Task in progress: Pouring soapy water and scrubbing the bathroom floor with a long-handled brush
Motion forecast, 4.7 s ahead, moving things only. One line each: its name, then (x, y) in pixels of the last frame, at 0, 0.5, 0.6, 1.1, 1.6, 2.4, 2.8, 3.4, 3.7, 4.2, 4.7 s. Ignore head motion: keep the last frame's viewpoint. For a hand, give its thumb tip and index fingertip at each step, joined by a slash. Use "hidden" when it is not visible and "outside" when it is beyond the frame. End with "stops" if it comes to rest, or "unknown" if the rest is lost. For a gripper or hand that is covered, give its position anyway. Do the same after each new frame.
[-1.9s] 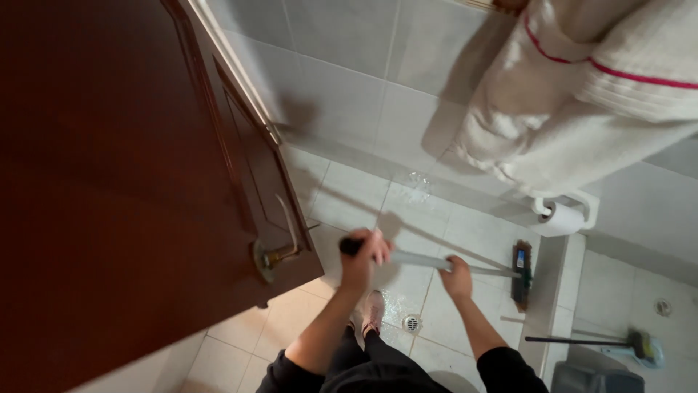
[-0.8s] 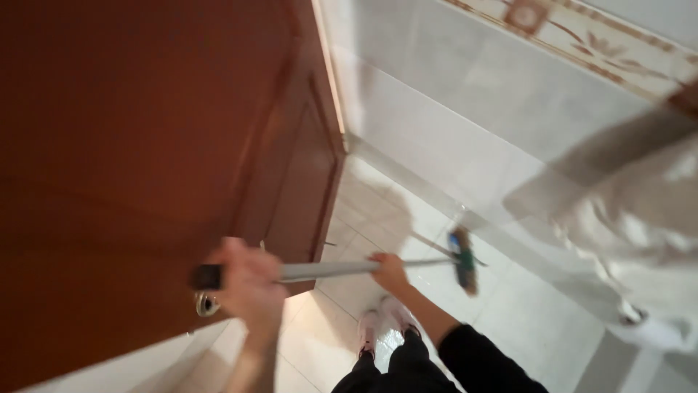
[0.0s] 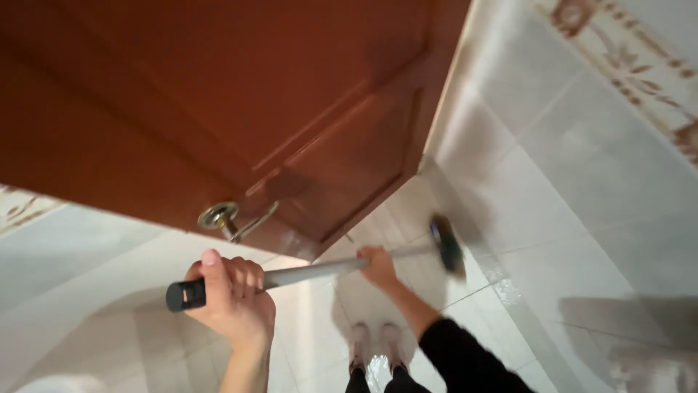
long-handled brush with grey pole: (351, 264) (308, 255) (320, 247) (316, 229) (328, 242) (331, 200) (352, 203) (342, 177) (394, 258) (428, 277) outside
left hand: (208, 255)/(224, 294) (131, 272)/(155, 302) (166, 267)/(198, 289) (203, 250)/(195, 249) (224, 197)/(222, 231) (229, 148)/(221, 183) (270, 117)/(264, 146) (258, 66)/(254, 95) (333, 172)/(326, 192) (388, 173)/(371, 192) outside
right hand: (365, 267)/(360, 262) (319, 253)/(325, 261) (342, 249)/(329, 243) (344, 226)/(340, 218) (362, 238)/(365, 243) (368, 212)/(373, 203) (382, 217)/(391, 212) (368, 194)/(376, 189) (416, 275)/(424, 269) (431, 289)/(440, 282) outside

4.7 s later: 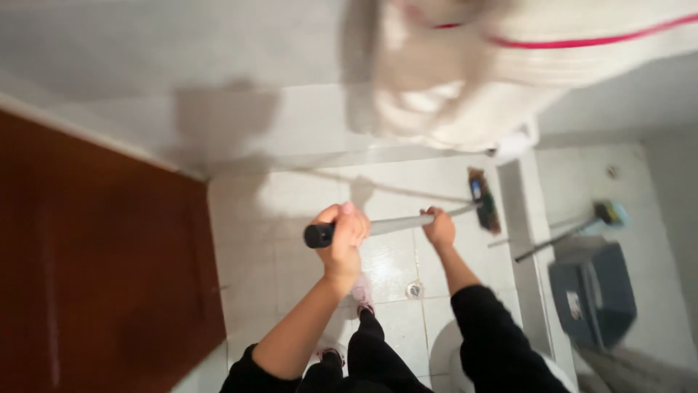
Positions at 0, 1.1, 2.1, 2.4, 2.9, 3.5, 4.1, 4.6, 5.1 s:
long-handled brush with grey pole: (419, 221) (447, 230) outside outside outside outside outside (232, 388) (220, 342)
brown wooden door: (104, 267) (104, 267) (104, 267) outside outside (107, 208) (208, 165) (247, 121) (234, 100)
left hand: (349, 204)/(352, 237) (405, 171)/(396, 197) outside outside outside outside outside (51, 361)/(62, 387) (10, 323)/(17, 356)
right hand: (421, 212)/(426, 214) (441, 232)/(443, 234) outside outside outside (182, 367)/(193, 372) (280, 333)/(315, 297) (348, 175)/(388, 148) (356, 144)/(377, 120)

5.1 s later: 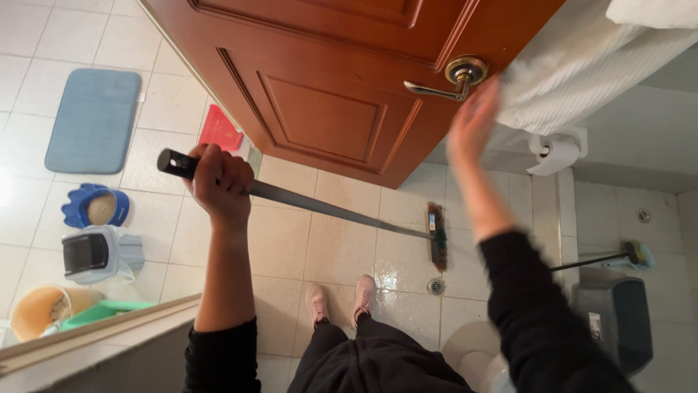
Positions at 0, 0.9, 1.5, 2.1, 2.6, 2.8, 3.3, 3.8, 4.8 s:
long-handled brush with grey pole: (354, 217) (322, 214) (429, 230) (513, 297) (546, 312) (581, 323) outside outside outside
left hand: (217, 150)/(214, 177) (200, 169)/(206, 190) (394, 182)/(380, 198) (522, 305)/(490, 304) (610, 336)/(578, 336) (629, 355)/(604, 349) outside outside outside
right hand: (473, 99)/(498, 81) (327, 222)/(329, 224) (420, 227)/(422, 241) (482, 290)/(498, 284) (518, 316)/(536, 304) (552, 331)/(571, 318) outside outside outside

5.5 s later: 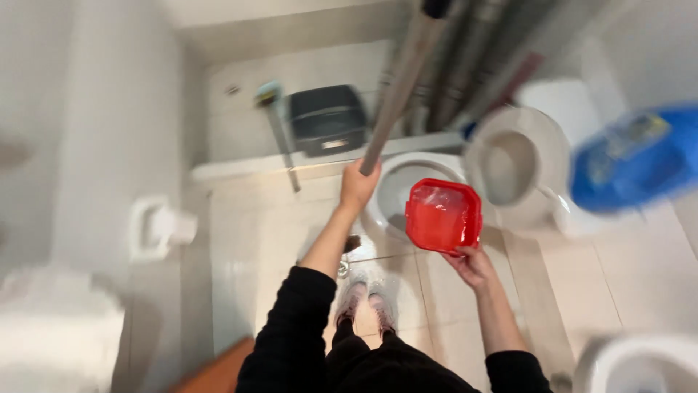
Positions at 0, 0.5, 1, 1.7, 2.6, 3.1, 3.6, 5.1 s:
long-handled brush with grey pole: (365, 169) (262, 239) (213, 310) (226, 317) (454, 286) (563, 333) (576, 335) outside
red plastic container: (443, 216) (339, 230) (319, 234) (333, 230) (528, 277) outside outside hidden
left hand: (378, 163)/(376, 165) (281, 227)/(271, 233) (229, 284)/(237, 296) (235, 292)/(246, 309) (468, 292)/(461, 294) (580, 347)/(566, 341) (593, 352)/(580, 345) outside
right hand: (454, 245)/(462, 226) (351, 229)/(356, 214) (336, 238)/(340, 222) (344, 230)/(360, 219) (532, 312)/(550, 301) outside outside (239, 369)/(235, 355)

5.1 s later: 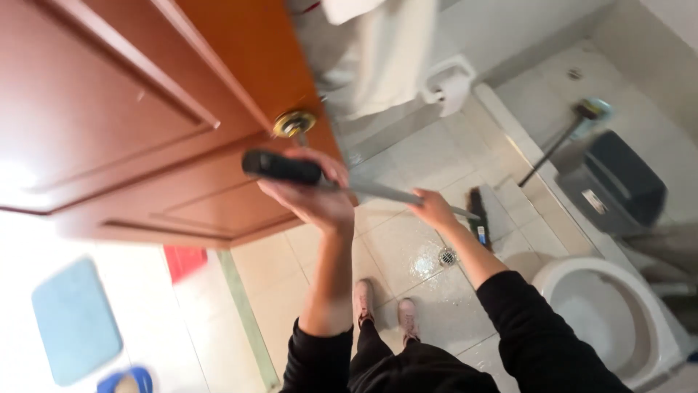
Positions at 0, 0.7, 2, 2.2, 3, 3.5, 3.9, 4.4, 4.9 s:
long-handled brush with grey pole: (406, 198) (401, 215) (478, 115) (469, 104) (396, 186) (286, 277) (389, 263) (437, 244) (470, 200)
left hand: (251, 193)/(327, 176) (285, 215)/(302, 229) (443, 46)/(451, 70) (457, 75)/(462, 97) (346, 190)/(355, 221) outside (268, 313)/(281, 331) (339, 256)/(344, 282) (376, 153)/(385, 176)
right hand: (403, 208)/(408, 199) (413, 216)/(420, 220) (464, 140)/(464, 151) (456, 128)/(451, 127) (391, 194)/(398, 199) (309, 268)/(312, 269) (403, 253)/(409, 255) (460, 241)/(454, 241) (471, 213)/(477, 219)

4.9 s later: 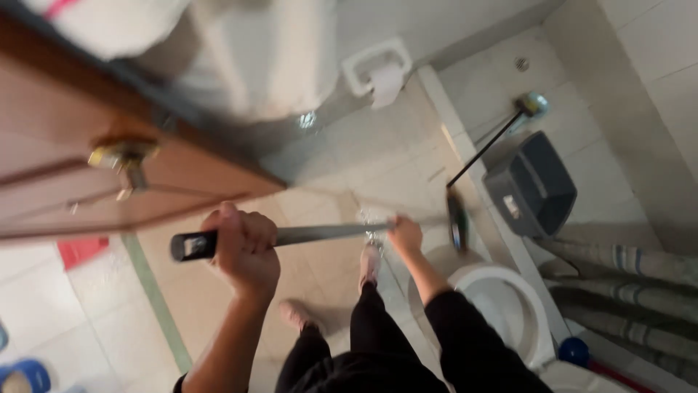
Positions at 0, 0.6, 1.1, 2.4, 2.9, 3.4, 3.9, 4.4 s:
long-handled brush with grey pole: (373, 228) (472, 179) (599, 157) outside outside outside outside outside
left hand: (224, 210)/(234, 240) (446, 8)/(450, 41) outside outside outside outside outside outside
right hand: (388, 222)/(394, 226) (439, 201)/(440, 197) (509, 191)/(508, 194) (587, 286)/(605, 294) (689, 327)/(688, 322) (683, 293)/(677, 297) (671, 322)/(673, 324) (651, 315)/(647, 316)

